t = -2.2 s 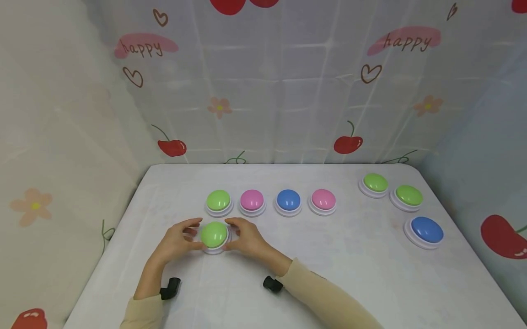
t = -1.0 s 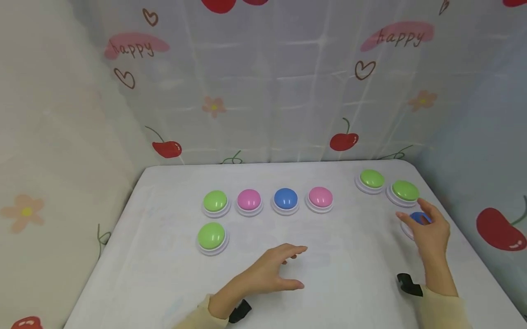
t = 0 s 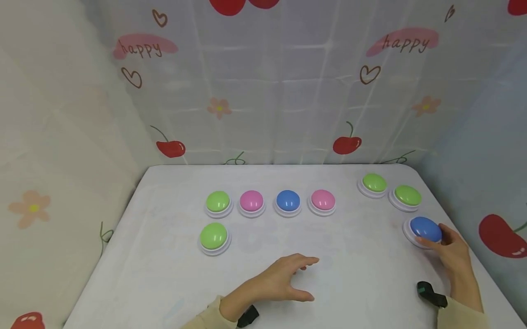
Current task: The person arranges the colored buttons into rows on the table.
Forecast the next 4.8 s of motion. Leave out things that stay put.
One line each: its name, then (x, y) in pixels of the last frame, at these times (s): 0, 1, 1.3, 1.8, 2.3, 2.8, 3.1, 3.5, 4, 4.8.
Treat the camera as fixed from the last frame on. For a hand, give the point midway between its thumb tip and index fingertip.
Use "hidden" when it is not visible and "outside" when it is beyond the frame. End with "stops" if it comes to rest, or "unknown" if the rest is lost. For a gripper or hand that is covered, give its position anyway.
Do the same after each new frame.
blue button with white base: (423, 231) (424, 231) (421, 230) (393, 224) (340, 222) (295, 229) (283, 229) (266, 232) (257, 232) (252, 234)
left hand: (319, 279) (318, 280) (316, 278) (312, 265) (306, 239) (290, 229) (279, 230) (262, 232) (253, 232) (248, 236)
right hand: (434, 228) (434, 230) (432, 228) (403, 223) (349, 222) (302, 228) (289, 229) (271, 231) (262, 230) (258, 233)

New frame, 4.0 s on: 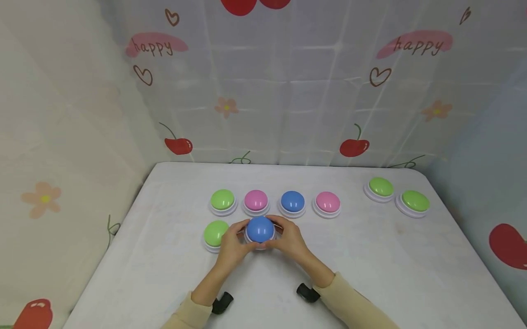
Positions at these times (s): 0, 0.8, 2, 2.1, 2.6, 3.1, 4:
left hand: (256, 232) (252, 235) (253, 236) (253, 236) (254, 229) (287, 241) (314, 260)
right hand: (266, 230) (261, 233) (261, 234) (260, 234) (272, 231) (370, 202) (425, 204)

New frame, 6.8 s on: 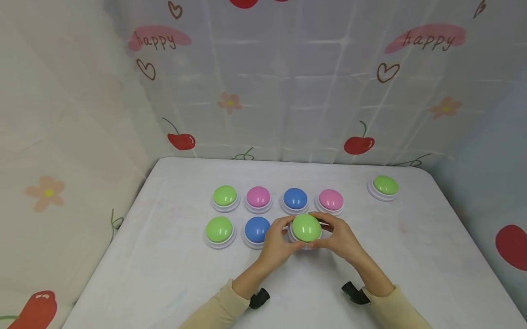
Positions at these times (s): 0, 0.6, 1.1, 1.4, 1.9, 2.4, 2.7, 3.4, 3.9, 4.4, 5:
green button with white base: (385, 186) (385, 186) (385, 186) (385, 186) (385, 186) (385, 186) (385, 186) (385, 186) (384, 187) (383, 187) (377, 202)
left hand: (303, 229) (300, 232) (297, 233) (296, 234) (295, 235) (295, 232) (303, 230) (337, 271) (337, 272) (335, 270) (334, 249)
right hand: (311, 230) (306, 231) (304, 232) (303, 234) (303, 234) (304, 233) (321, 220) (396, 183) (393, 187) (392, 187) (385, 200)

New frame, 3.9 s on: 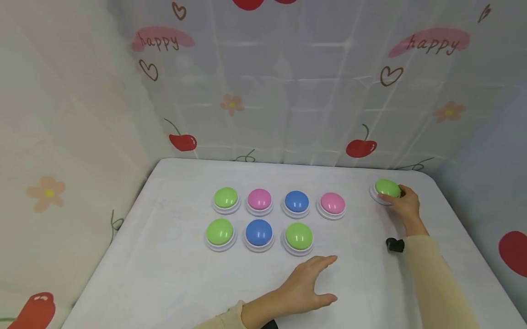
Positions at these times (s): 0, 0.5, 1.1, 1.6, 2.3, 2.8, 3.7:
green button with white base: (386, 190) (386, 191) (380, 205) (363, 228) (347, 238) (342, 239) (341, 241)
left hand: (339, 276) (337, 275) (336, 253) (347, 237) (343, 237) (340, 239) (339, 242)
right hand: (395, 190) (395, 191) (387, 204) (368, 227) (351, 237) (346, 239) (346, 241)

